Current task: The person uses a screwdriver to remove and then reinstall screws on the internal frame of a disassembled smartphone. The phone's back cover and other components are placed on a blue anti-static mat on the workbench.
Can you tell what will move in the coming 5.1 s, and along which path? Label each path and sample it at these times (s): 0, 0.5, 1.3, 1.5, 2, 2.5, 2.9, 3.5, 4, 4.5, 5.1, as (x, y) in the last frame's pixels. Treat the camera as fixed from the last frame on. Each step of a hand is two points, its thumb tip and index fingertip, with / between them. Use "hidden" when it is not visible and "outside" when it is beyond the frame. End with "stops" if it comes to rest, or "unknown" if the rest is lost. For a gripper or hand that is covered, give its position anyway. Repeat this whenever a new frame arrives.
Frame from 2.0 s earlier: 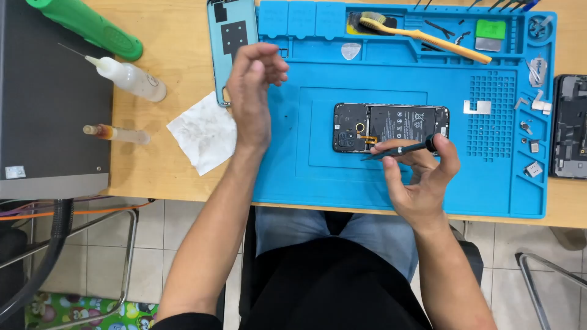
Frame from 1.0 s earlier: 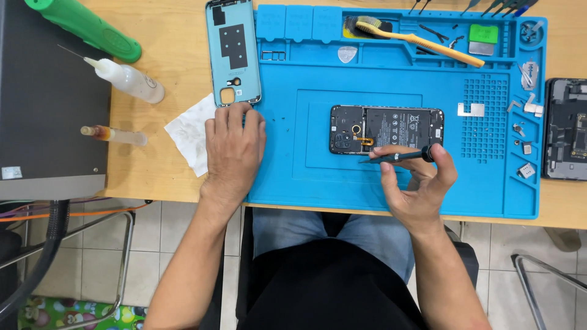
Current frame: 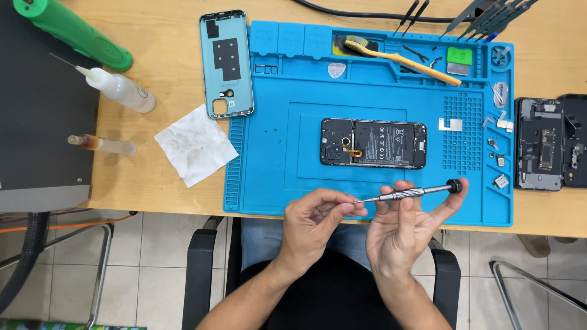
silver precision screwdriver with black cap: (410, 192) (411, 172) (395, 94) (388, 95) (378, 95) (375, 90) (367, 93) (373, 84) stops
left hand: (351, 207)/(354, 201) (348, 177)/(352, 173) (341, 120)/(338, 114) (339, 120)/(336, 115) (342, 119)/(335, 116) (344, 120)/(333, 116) (342, 117)/(336, 115) (346, 119)/(338, 116) (345, 118)/(337, 116) (346, 118)/(337, 116) (342, 115)/(336, 114)
right hand: (407, 198)/(462, 183) (400, 176)/(464, 169) (382, 104)/(434, 66) (377, 106)/(425, 67) (360, 108)/(398, 79) (372, 99)/(399, 70) (352, 112)/(377, 72) (361, 101)/(378, 62) (368, 101)/(384, 59) (368, 100)/(384, 56) (369, 98)/(388, 51)

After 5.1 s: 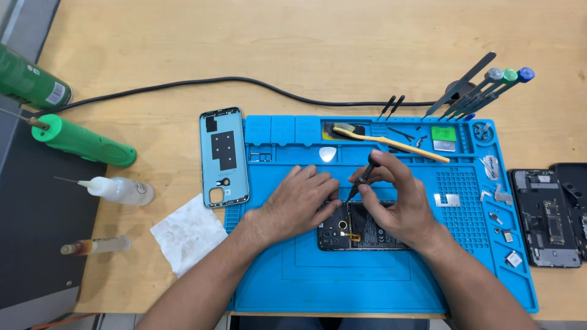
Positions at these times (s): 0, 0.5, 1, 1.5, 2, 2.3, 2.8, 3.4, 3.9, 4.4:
right hand: (363, 187)/(375, 148) (360, 189)/(370, 154) (359, 187)/(364, 154) (357, 191)/(377, 155) stops

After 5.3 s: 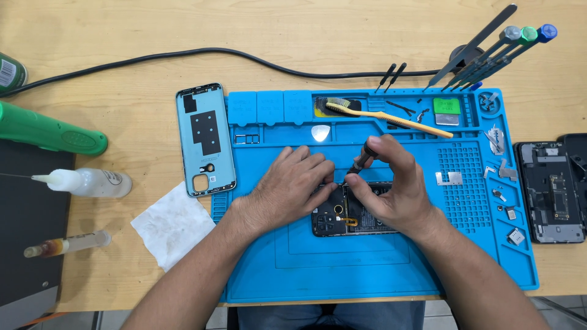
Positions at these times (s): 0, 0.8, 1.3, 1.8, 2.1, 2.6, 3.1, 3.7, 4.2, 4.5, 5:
silver precision screwdriver with black cap: (361, 161) (361, 161) (359, 161) (358, 160) (358, 160) (357, 164) (352, 163) (353, 163) (276, 198) (281, 190) (391, 118)
left hand: (332, 185)/(326, 183) (332, 184)/(327, 182) (331, 185)/(327, 183) (332, 183)/(326, 183) (330, 184)/(326, 183) (331, 184)/(327, 182) (331, 185)/(326, 183) (259, 107)/(253, 115) (275, 117)/(271, 123) (274, 118)/(271, 124) (330, 169)/(334, 154)
right hand: (351, 178)/(372, 139) (354, 174)/(375, 134) (356, 173)/(371, 132) (355, 171)/(371, 132) (352, 172)/(368, 134) (343, 180)/(364, 145) (348, 174)/(356, 141) (347, 178)/(383, 127) (275, 204)/(287, 174) (282, 198)/(292, 175) (391, 123)/(447, 87)

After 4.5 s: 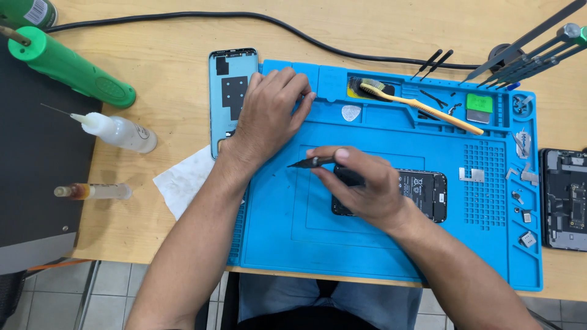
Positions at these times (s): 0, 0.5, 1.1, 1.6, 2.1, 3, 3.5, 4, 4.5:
silver precision screwdriver with black cap: (316, 161) (436, 103) (426, 113) (419, 117) (367, 161) (355, 176) (363, 173) stops
left hand: (310, 91)/(306, 97) (365, 147)/(371, 133) (358, 143)/(352, 139) (358, 147)/(354, 144) (343, 118)/(342, 117) (348, 137)/(347, 134) stops
right hand: (312, 171)/(334, 145) (434, 108)/(504, 75) (417, 123)/(485, 90) (405, 129)/(468, 92) (358, 175)/(388, 131) (345, 190)/(354, 163) (344, 191)/(372, 163) (355, 185)/(362, 164) (349, 186)/(364, 160)

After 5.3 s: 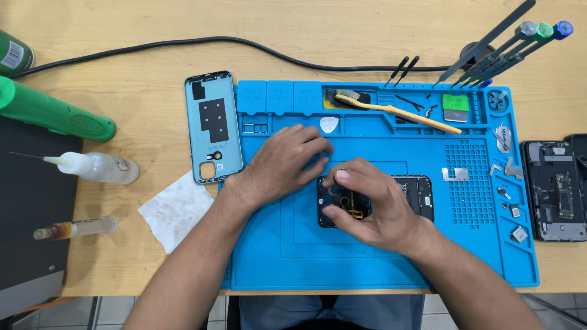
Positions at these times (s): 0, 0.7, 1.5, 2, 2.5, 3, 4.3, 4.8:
left hand: (328, 158)/(328, 151) (331, 185)/(334, 164) stops
right hand: (324, 207)/(334, 176) (331, 199)/(333, 174) (327, 199)/(335, 175) (329, 201)/(332, 176) (333, 197)/(330, 170) (332, 196)/(330, 170) (328, 203)/(330, 174) (334, 198)/(327, 173)

